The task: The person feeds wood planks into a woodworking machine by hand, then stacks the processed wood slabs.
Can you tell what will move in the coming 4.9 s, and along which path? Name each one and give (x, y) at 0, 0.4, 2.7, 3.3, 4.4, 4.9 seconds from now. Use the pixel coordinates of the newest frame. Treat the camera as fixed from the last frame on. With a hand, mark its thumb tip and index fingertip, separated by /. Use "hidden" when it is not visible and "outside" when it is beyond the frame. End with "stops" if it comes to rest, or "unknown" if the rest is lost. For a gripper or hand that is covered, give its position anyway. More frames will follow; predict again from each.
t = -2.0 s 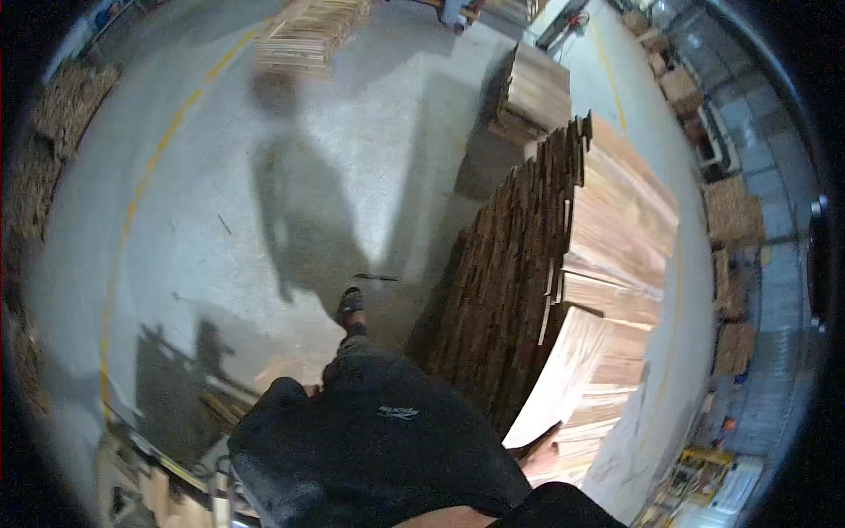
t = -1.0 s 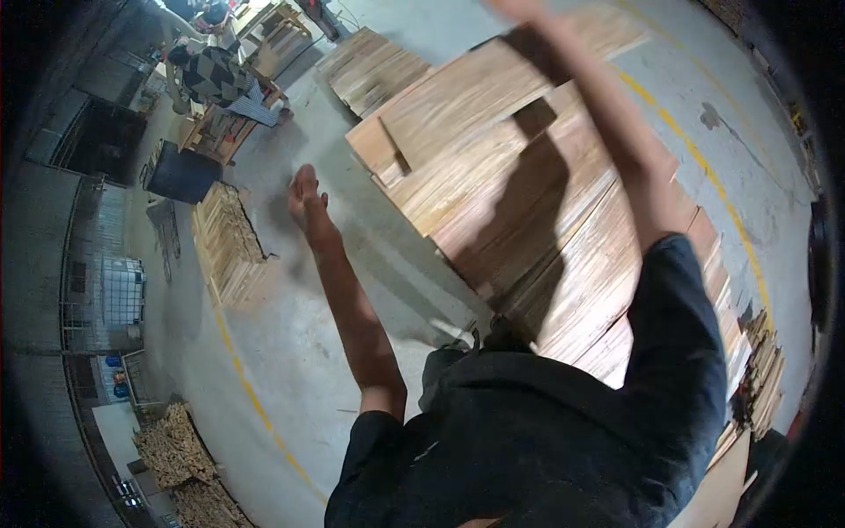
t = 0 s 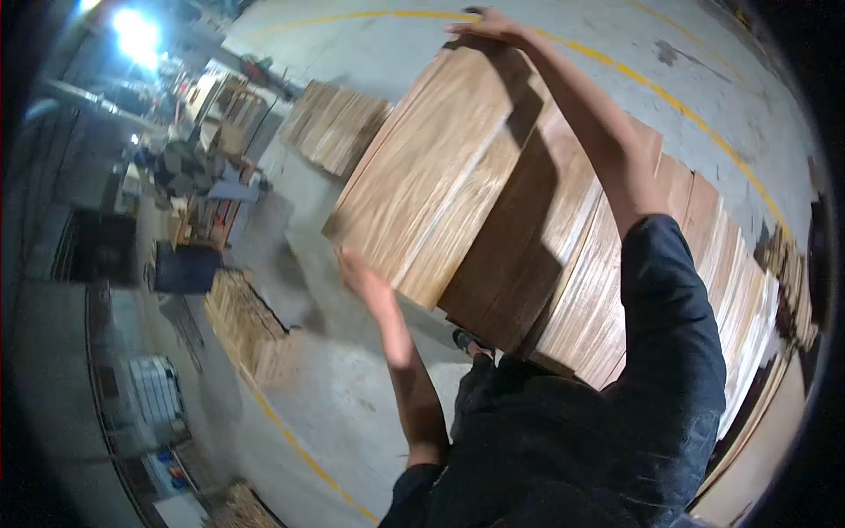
wide brown wood plank: (425, 152) (419, 168) (431, 230) (406, 220) (377, 250) (380, 253)
bundle of wood planks: (456, 178) (449, 193) (425, 239) (423, 232) (406, 269) (415, 272)
left hand: (353, 246)/(343, 238) (343, 267)/(362, 246) (428, 336)/(366, 331) (308, 311)/(322, 295) (304, 331)/(296, 308) (293, 343)/(296, 323)
right hand: (456, 27)/(463, 10) (452, 40)/(467, 26) (425, 79)/(455, 61) (429, 84)/(456, 85) (437, 122)/(454, 124) (516, 145)/(500, 124)

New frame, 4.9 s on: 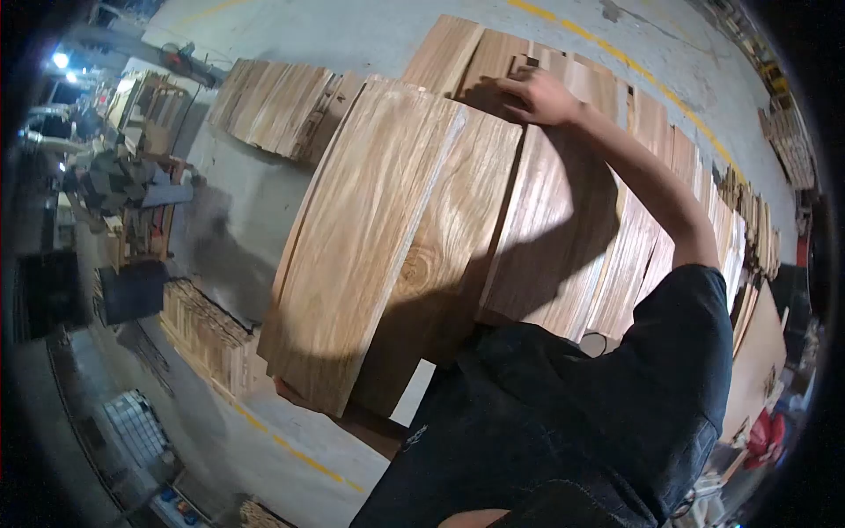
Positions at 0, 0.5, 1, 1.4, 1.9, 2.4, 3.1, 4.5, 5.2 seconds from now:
wide brown wood plank: (359, 238) (341, 251) (318, 298) (381, 303) (588, 446) (657, 472) (717, 444) (723, 460) (651, 483)
bundle of wood planks: (396, 251) (408, 242) (410, 237) (442, 248) (562, 353) (620, 418) (692, 411) (715, 388) (715, 388)
left hand: (284, 365)/(278, 339) (293, 380)/(299, 354) (307, 374)/(310, 348) (273, 334)/(286, 308) (467, 320)/(498, 290) (713, 367)/(705, 364) (749, 414)/(741, 408) (727, 437)/(719, 448) (634, 487)/(647, 484)
right hand: (505, 103)/(488, 81) (405, 66)/(402, 81) (377, 51)/(378, 66) (637, 166)/(616, 138) (639, 472)/(642, 444) (613, 514)/(616, 498) (662, 488)/(662, 475) (699, 464)/(704, 466) (617, 472)/(613, 458)

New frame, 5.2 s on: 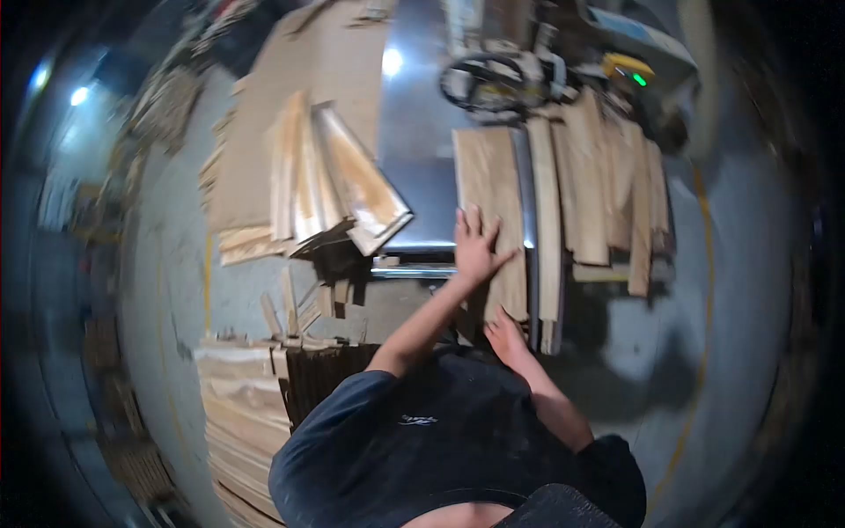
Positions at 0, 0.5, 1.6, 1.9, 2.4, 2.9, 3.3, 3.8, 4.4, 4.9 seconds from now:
wide brown wood plank: (491, 218) (501, 150) (477, 113) hidden hidden hidden hidden hidden hidden hidden
reddish tan wood plank: (287, 161) (287, 161) (322, 176) (424, 207) (510, 209) (506, 168) (501, 146) (492, 128) hidden hidden
yellow plank with white edges: hidden hidden (307, 171) (307, 171) (307, 171) (307, 171) (307, 171) (309, 170) (481, 205) (504, 172)
left hand: (514, 252)/(499, 219) (502, 145)/(493, 132) (329, 198)/(342, 198) (406, 234)/(434, 240) (524, 253)/(509, 222) (515, 165)/(501, 142) (343, 153)/(324, 146) (349, 207)/(325, 195) (491, 289)/(479, 256) (511, 218)/(498, 189)
right hand: (501, 309)/(492, 310) (505, 220)/(491, 232) (462, 199)/(458, 206) (462, 268)/(456, 277) (512, 299)/(502, 303) (512, 207)/(502, 224) (513, 171)/(502, 187) (484, 174)/(479, 182) (497, 291)/(492, 293) (517, 225)/(501, 237)

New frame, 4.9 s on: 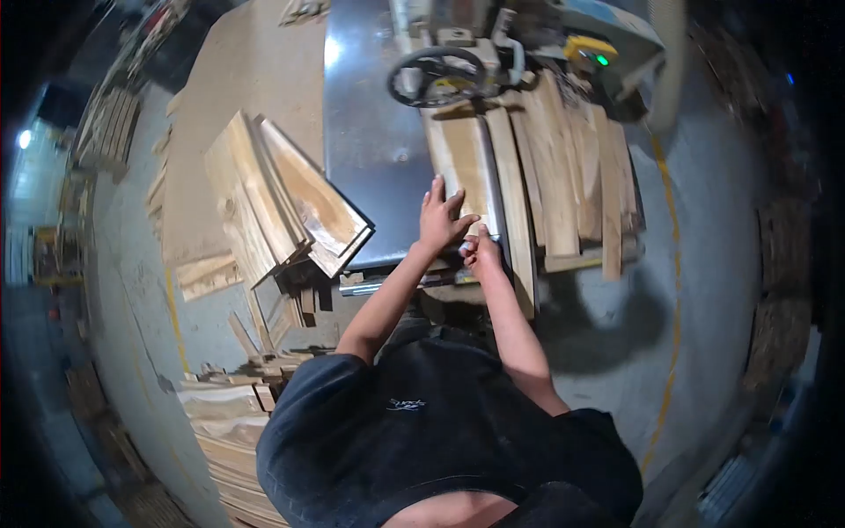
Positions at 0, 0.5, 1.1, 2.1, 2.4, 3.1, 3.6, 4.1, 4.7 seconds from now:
yellow plank with white edges: (465, 172) (452, 141) (444, 119) hidden hidden hidden hidden hidden hidden
wide pale plank with a knot: (235, 211) (235, 211) (241, 221) (239, 236) (321, 244) (463, 205) (448, 145) (450, 125) (453, 110)
medium brown grained plank: hidden hidden hidden (345, 79) (345, 79) (345, 79) (345, 79) (349, 63) (389, 170)
left hand: (477, 220)/(460, 190) (329, 166)/(324, 159) (259, 271)/(247, 280) (279, 249)/(259, 247) (384, 307)/(340, 291) (453, 299)/(464, 272) (444, 214)/(445, 189) (395, 116)/(369, 98) (425, 227)/(397, 206)
right hand: (483, 224)/(468, 238) (480, 166)/(470, 182) (460, 171)/(454, 180) (464, 255)/(459, 255) (431, 291)/(416, 297) (491, 281)/(474, 289) (478, 201)/(468, 220) (471, 157)/(461, 168) (437, 272)/(440, 266)

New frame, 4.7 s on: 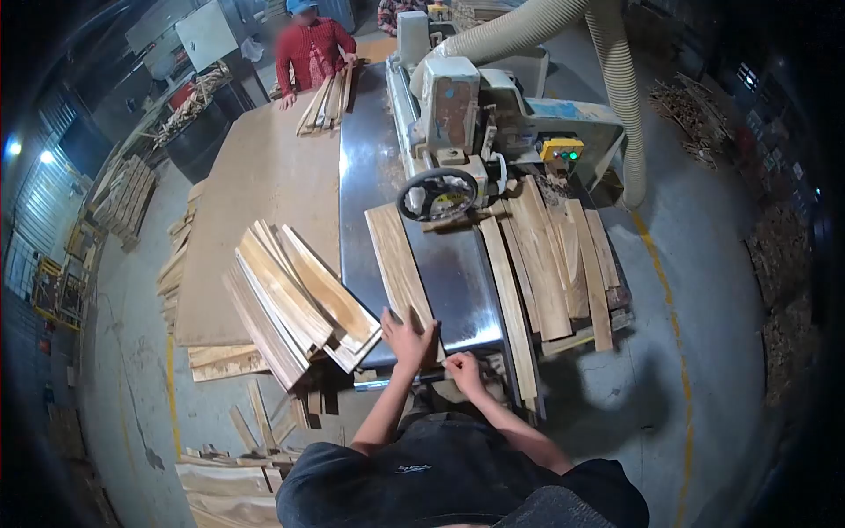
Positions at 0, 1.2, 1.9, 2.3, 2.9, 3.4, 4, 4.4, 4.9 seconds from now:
medium brown grained plank: (403, 275) (457, 246) (475, 248) hidden hidden hidden hidden hidden hidden
narrow tan wood slat: hidden (365, 178) (396, 273) (437, 295) (457, 355) (453, 357) (481, 312) (473, 274) (466, 250)
long pale wood strip: (508, 304) (508, 304) (496, 275) (491, 297) (470, 358) (460, 357) (519, 322) (504, 301) (520, 314)
left hand: (432, 325)/(408, 308) (455, 258)/(455, 246) (406, 279)/(395, 263) (438, 338)/(424, 312) (471, 378)/(449, 346) (446, 365)/(442, 344) (490, 329)/(472, 313) (471, 257)/(458, 247) (447, 233)/(446, 232)
right hand: (445, 366)/(447, 360) (461, 297)/(451, 314) (487, 294)/(496, 289) (506, 324)/(515, 324) (481, 346)/(482, 337) (468, 339)/(468, 339) (523, 349)/(532, 343) (521, 335)/(529, 325) (501, 336)/(503, 326)

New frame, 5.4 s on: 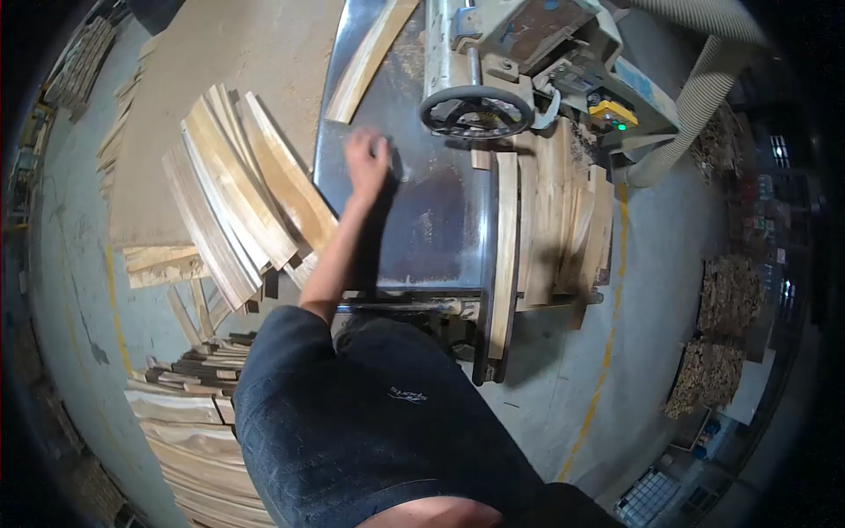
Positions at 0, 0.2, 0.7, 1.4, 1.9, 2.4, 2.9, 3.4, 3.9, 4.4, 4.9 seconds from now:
narrow yellow and white plank: (367, 55) (372, 47) (377, 103) (396, 198) hidden hidden hidden (394, 194) (465, 239) (480, 205) (476, 177)
left hand: (384, 143)/(375, 131) (365, 103)/(349, 88) (385, 155)/(374, 139) (413, 223)/(399, 201) (417, 228)/(404, 205) (415, 225)/(400, 201) (414, 222)/(397, 197) (413, 224)/(398, 198) (468, 321)/(460, 284) (473, 268)/(471, 224) (426, 145)/(418, 136)
right hand: (478, 387)/(473, 383) (473, 392)/(469, 388) (471, 398)/(466, 394) (479, 409)/(471, 404) (482, 409)/(473, 405) (482, 403)/(473, 399) (485, 395)/(474, 392) (476, 404)/(467, 401) (479, 415)/(468, 418) (488, 392)/(471, 390) (494, 370)/(485, 380)

